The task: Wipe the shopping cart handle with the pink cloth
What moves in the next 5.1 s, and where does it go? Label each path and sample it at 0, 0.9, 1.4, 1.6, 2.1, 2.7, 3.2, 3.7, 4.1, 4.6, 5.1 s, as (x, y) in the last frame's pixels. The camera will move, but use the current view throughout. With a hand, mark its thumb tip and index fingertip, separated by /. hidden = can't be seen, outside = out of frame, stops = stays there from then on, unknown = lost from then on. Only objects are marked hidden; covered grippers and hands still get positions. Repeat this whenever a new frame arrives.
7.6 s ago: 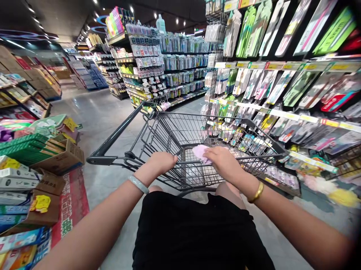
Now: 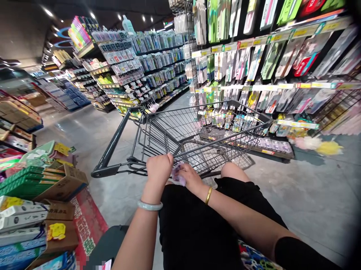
pink cloth: (179, 176) (175, 158) (179, 159) (198, 150) (193, 154) (180, 160) (182, 154) (186, 152) (195, 149) (196, 145) (213, 143)
left hand: (170, 155)/(166, 161) (170, 158)/(166, 164) (170, 156)/(167, 165) (170, 156)/(167, 164) (171, 156)/(168, 165) (170, 157)/(168, 165) (168, 156)/(165, 164) (168, 154)/(164, 164) (187, 148)/(183, 154) (187, 146)/(183, 153) (184, 146)/(179, 156)
right hand: (178, 177)/(174, 175) (176, 149)/(174, 146) (181, 152)/(177, 150) (192, 146)/(191, 146) (186, 148)/(187, 148) (177, 154)/(174, 152) (180, 162)/(179, 154) (186, 160)/(183, 152) (196, 155)/(193, 145) (197, 151)/(195, 144) (211, 146)/(211, 141)

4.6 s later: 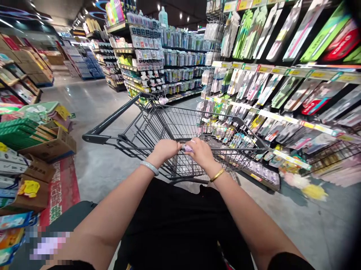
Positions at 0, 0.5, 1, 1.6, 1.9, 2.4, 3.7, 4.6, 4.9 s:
pink cloth: (188, 148) (205, 151) (204, 151) (225, 155) (216, 150) (226, 156) (240, 178) (235, 155) (233, 167)
dark grey wire shopping cart: (180, 143) (180, 141) (181, 140) (182, 137) (181, 133) (181, 134) (184, 136) (180, 136) (180, 135)
left hand: (180, 145)/(174, 151) (177, 145)/(169, 153) (192, 142)/(185, 148) (204, 143)/(196, 150) (213, 143)/(205, 149) (211, 145)/(200, 155) (227, 164)/(217, 169) (244, 187)/(223, 181) (242, 189)/(222, 182)
right hand: (188, 153)/(188, 146) (202, 153)/(204, 148) (206, 152)/(204, 148) (223, 154)/(221, 149) (219, 153)/(217, 147) (231, 160)/(228, 153) (244, 171)/(233, 168) (237, 161)/(234, 162) (237, 168)/(233, 166)

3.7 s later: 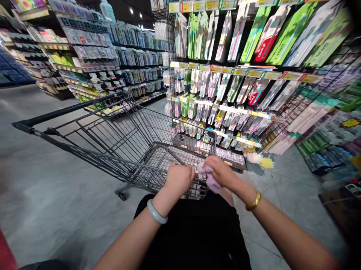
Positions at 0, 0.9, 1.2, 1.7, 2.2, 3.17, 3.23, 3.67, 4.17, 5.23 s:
pink cloth: (210, 177) (204, 154) (205, 166) (206, 165) (209, 170) (223, 157) (221, 154) (219, 161) (221, 160) (220, 156)
dark grey wire shopping cart: (148, 149) (144, 149) (145, 148) (146, 148) (147, 147) (159, 143) (161, 143) (165, 142) (167, 141) (168, 142)
left hand: (195, 168)/(189, 174) (213, 187)/(196, 185) (212, 190)/(195, 186) (211, 191)/(194, 187) (211, 190)/(194, 188) (209, 189)/(194, 186) (210, 188)/(194, 186) (225, 182)/(212, 167) (216, 179)/(214, 165) (216, 179)/(213, 165)
right hand: (212, 170)/(203, 170) (207, 159)/(205, 161) (208, 166)/(204, 165) (207, 168)/(203, 165) (211, 168)/(205, 169) (218, 152)/(215, 149) (222, 151)/(219, 147) (219, 159)/(219, 153) (222, 158)/(221, 155) (220, 155)/(220, 152)

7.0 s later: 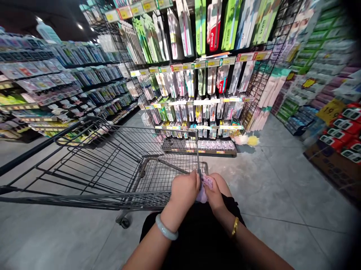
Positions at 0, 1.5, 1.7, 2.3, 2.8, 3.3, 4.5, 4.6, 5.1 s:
pink cloth: (205, 187) (181, 166) (184, 163) (177, 174) (179, 169) (185, 158) (175, 172) (162, 166) (157, 170)
dark grey wire shopping cart: (130, 167) (120, 173) (118, 175) (120, 176) (119, 181) (118, 182) (130, 173) stops
left hand: (198, 175)/(194, 170) (152, 178)/(148, 183) (158, 175)/(154, 179) (150, 176)/(149, 181) (159, 178)/(155, 170) (181, 174)/(174, 161) (175, 174)/(178, 167) (165, 170)/(165, 163) (156, 174)/(158, 164)
right hand: (205, 179)/(206, 174) (182, 171)/(179, 163) (185, 167)/(185, 159) (172, 164)/(176, 163) (177, 145)/(175, 149) (196, 145)/(190, 146) (190, 151)/(194, 156) (190, 151)/(194, 156) (166, 155)/(171, 159)

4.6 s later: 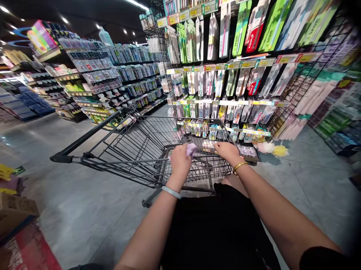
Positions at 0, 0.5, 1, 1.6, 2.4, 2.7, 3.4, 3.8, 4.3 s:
pink cloth: (190, 150) (185, 153) (165, 152) (164, 159) (114, 162) (135, 172) (141, 170) (153, 170) (171, 189)
dark grey wire shopping cart: (161, 152) (162, 151) (163, 153) (170, 151) (168, 151) (168, 152) (166, 151) (166, 151) (162, 150)
left hand: (192, 154)/(193, 149) (185, 156)/(187, 149) (170, 155)/(172, 148) (168, 162)/(170, 153) (121, 163)/(118, 158) (138, 171)/(133, 167) (144, 171)/(139, 168) (156, 170)/(152, 168) (172, 182)/(170, 180)
right hand: (215, 144)/(218, 150) (194, 143)/(196, 148) (195, 145)/(197, 150) (177, 147)/(180, 152) (168, 153)/(175, 157) (169, 153)/(175, 158) (168, 152)/(175, 157) (168, 152)/(175, 157) (167, 152)/(170, 154)

